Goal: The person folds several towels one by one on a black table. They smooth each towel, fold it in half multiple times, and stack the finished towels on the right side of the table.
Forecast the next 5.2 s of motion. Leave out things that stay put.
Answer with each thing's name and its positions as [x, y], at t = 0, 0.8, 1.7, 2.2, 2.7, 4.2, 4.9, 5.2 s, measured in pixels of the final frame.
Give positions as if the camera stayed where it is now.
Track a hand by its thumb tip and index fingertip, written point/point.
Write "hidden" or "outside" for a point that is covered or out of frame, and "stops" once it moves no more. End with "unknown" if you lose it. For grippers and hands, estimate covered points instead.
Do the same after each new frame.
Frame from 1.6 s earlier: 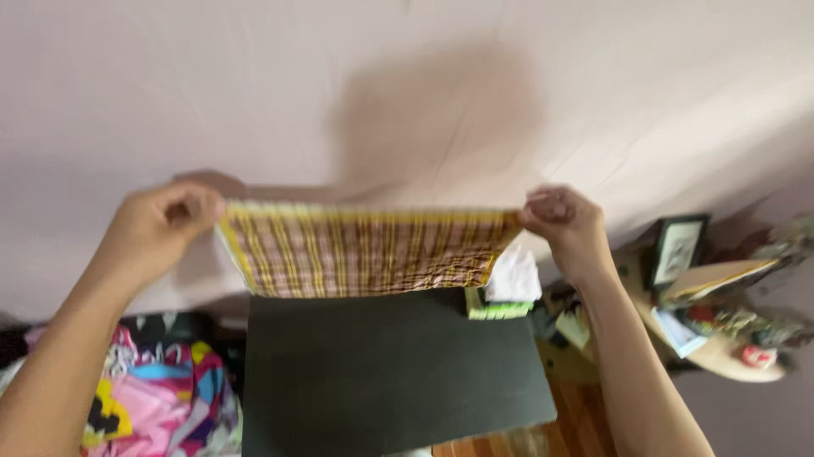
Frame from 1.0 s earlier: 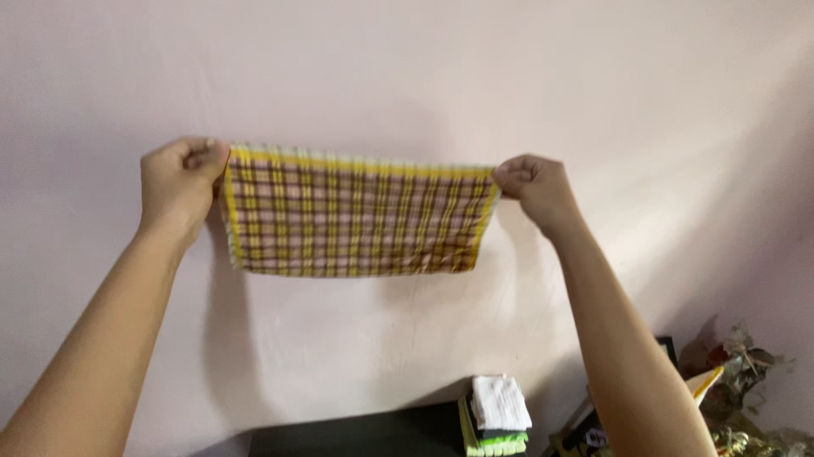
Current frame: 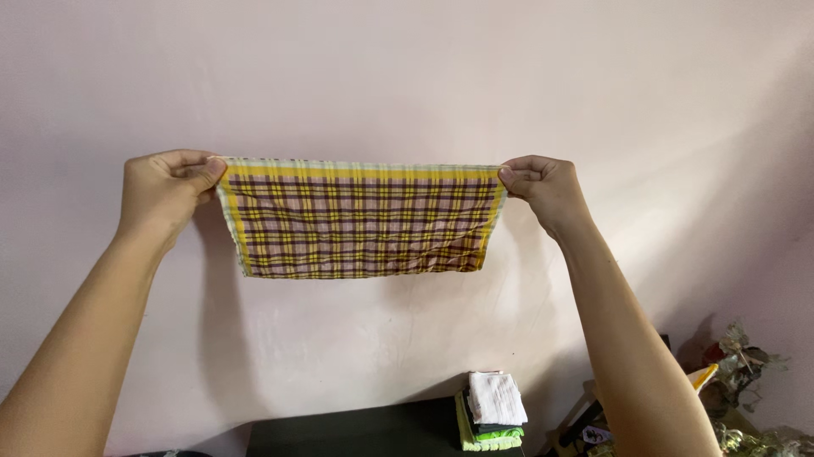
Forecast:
yellow and pink plaid cloth: [361, 220] [374, 372] [431, 315] [379, 240] [384, 238] [370, 254] [330, 304] [324, 284]
left hand: [221, 162]/[225, 165] [337, 201]/[344, 195] [339, 335]/[346, 314] [313, 229]/[295, 210] [314, 215]/[305, 198] [308, 193]/[309, 189] [329, 230]/[341, 199] [320, 203]/[332, 178]
right hand: [502, 174]/[501, 176] [417, 228]/[418, 222] [465, 214]/[465, 211] [445, 172]/[447, 175] [432, 158]/[432, 163] [446, 206]/[445, 205] [338, 239]/[346, 232] [346, 216]/[346, 219]

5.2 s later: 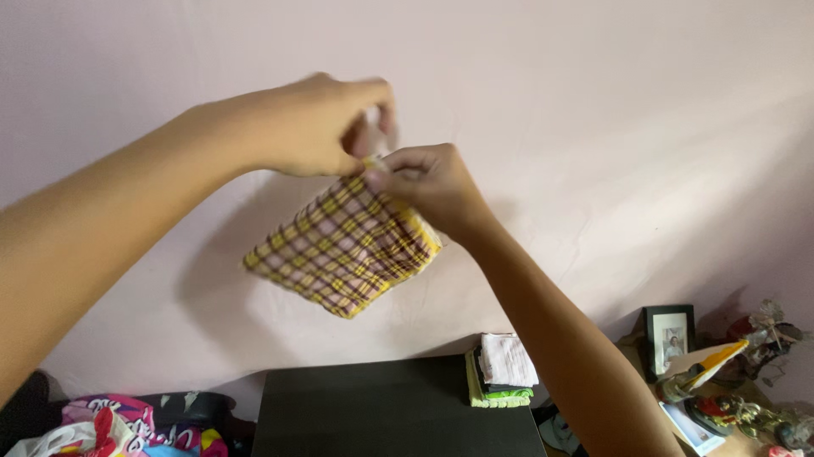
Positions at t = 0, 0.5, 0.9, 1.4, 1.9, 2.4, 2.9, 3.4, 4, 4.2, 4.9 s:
yellow and pink plaid cloth: [346, 246] [408, 226] [418, 214] [428, 223] [399, 217] [379, 204] [376, 208] [377, 251] [363, 437] outside outside
left hand: [342, 162]/[355, 135] [307, 211]/[336, 224] [339, 192]/[351, 200] [362, 195]/[377, 208] [341, 168]/[342, 179] [318, 150]/[318, 126] [309, 155]/[299, 150] [319, 228]/[301, 223] outside outside outside/[332, 433]
right hand: [370, 176]/[369, 180] [422, 159]/[422, 167] [446, 151]/[442, 152] [471, 162]/[463, 160] [467, 167]/[458, 184] [466, 161]/[458, 173] [460, 159]/[463, 165] [440, 216]/[439, 199] outside/[403, 456] outside [377, 442]/[382, 417]

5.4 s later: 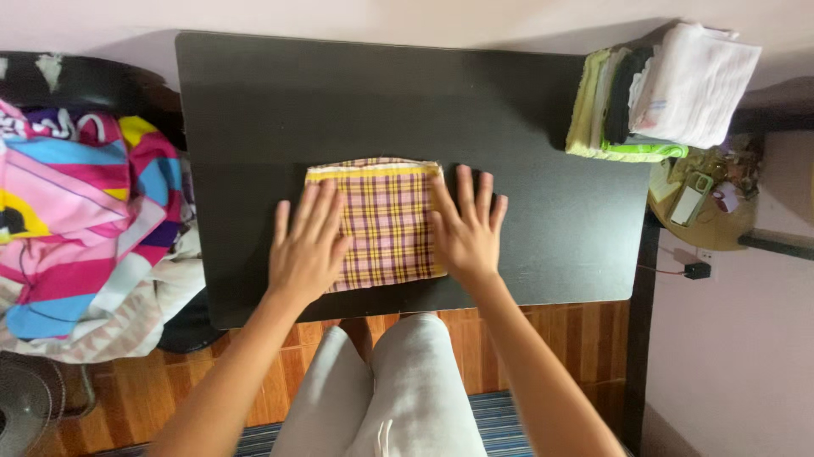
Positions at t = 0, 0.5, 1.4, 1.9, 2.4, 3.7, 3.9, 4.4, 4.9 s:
yellow and pink plaid cloth: [378, 225] [378, 262] [390, 234] [393, 231] [394, 232] [399, 229] [393, 242] [380, 268] [384, 259]
left hand: [353, 236]/[339, 190] [333, 320]/[342, 296] [339, 238]/[335, 237] [342, 212]/[331, 222] [392, 244]/[385, 219] [369, 272]/[354, 236] [361, 300]/[351, 269] [346, 322]/[362, 306] [374, 288]/[370, 275]
right hand: [434, 214]/[441, 177] [424, 309]/[414, 291] [447, 229]/[449, 237] [449, 214]/[452, 223] [412, 229]/[416, 208] [395, 294]/[397, 244] [364, 312]/[364, 272] [379, 323]/[377, 303] [399, 275]/[400, 269]

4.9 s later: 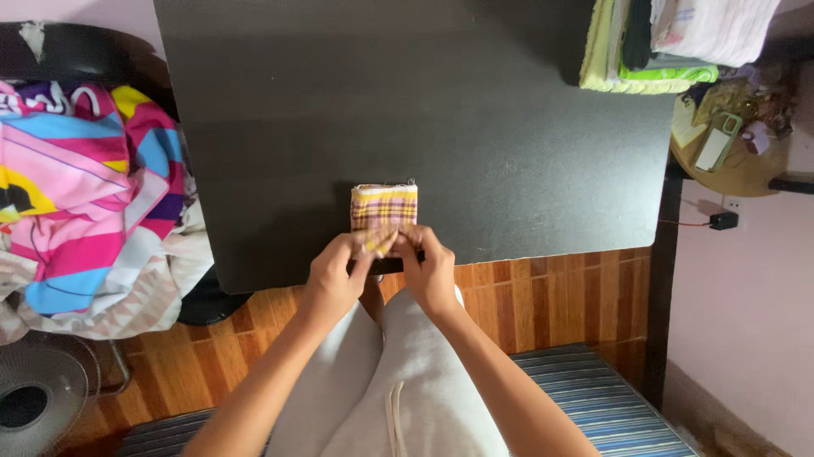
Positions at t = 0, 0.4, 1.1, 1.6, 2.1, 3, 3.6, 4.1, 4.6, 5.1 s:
yellow and pink plaid cloth: [383, 220] [387, 218] [389, 210] [413, 241] [618, 181] [617, 37] [601, 40] stops
left hand: [373, 250]/[368, 236] [375, 219]/[365, 229] [376, 205]/[360, 205] [399, 227]/[398, 220] [717, 141]/[665, 155] outside [752, 22]/outside [712, 25]/outside [666, 16]/outside outside/[569, 16]
right hand: [401, 238]/[402, 232] [402, 212]/[408, 221] [398, 201]/[426, 200] [434, 241]/[434, 232] [763, 150]/[704, 177] outside [672, 29]/outside [644, 45]/outside [669, 17]/outside [687, 1]/[662, 17]

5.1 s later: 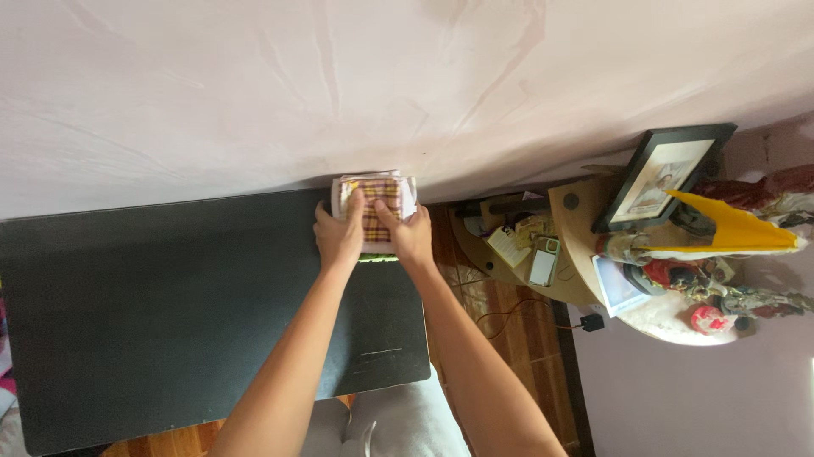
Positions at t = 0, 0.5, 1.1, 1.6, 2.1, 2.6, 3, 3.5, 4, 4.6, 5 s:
left hand: [359, 195]/[319, 203] [358, 189]/[320, 199] [347, 185]/[318, 198] outside outside outside outside outside outside outside unknown
right hand: [379, 205]/[384, 206] [390, 193]/[409, 200] [368, 215]/[372, 184] [313, 314]/[330, 264] [185, 391]/[201, 351] [162, 398]/[179, 373] outside/[53, 445] outside outside/[0, 400] [260, 350]/[233, 330] unknown

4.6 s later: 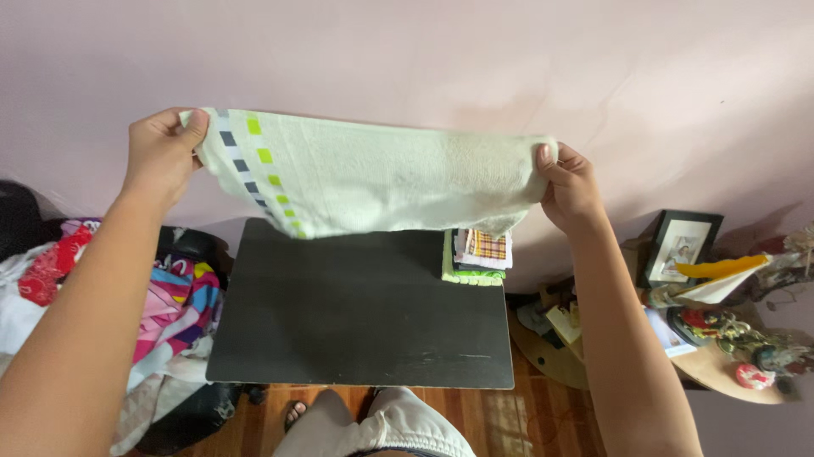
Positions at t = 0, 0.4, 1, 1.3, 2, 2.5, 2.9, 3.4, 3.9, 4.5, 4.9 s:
pale green towel with checkered stripes: [375, 178] [376, 97] outside [371, 93] [358, 265] [352, 282] [351, 288] [347, 287] [347, 287] [355, 288] [346, 290]
left hand: [203, 114]/[213, 119] outside outside outside [262, 302]/[270, 295] [274, 305]/[278, 296] [286, 263]/[279, 252] [349, 271]/[349, 256] [299, 265]/[295, 246] [331, 294]/[322, 273] [322, 294]/[312, 276]
right hand: [544, 148]/[532, 148] [610, 18]/[589, 20] outside [616, 1]/[604, 13] [453, 301]/[452, 297] [429, 298]/[428, 293] [403, 273]/[416, 258] [358, 273]/[362, 255] [413, 275]/[421, 259] [393, 280]/[401, 262] [386, 305]/[399, 289]

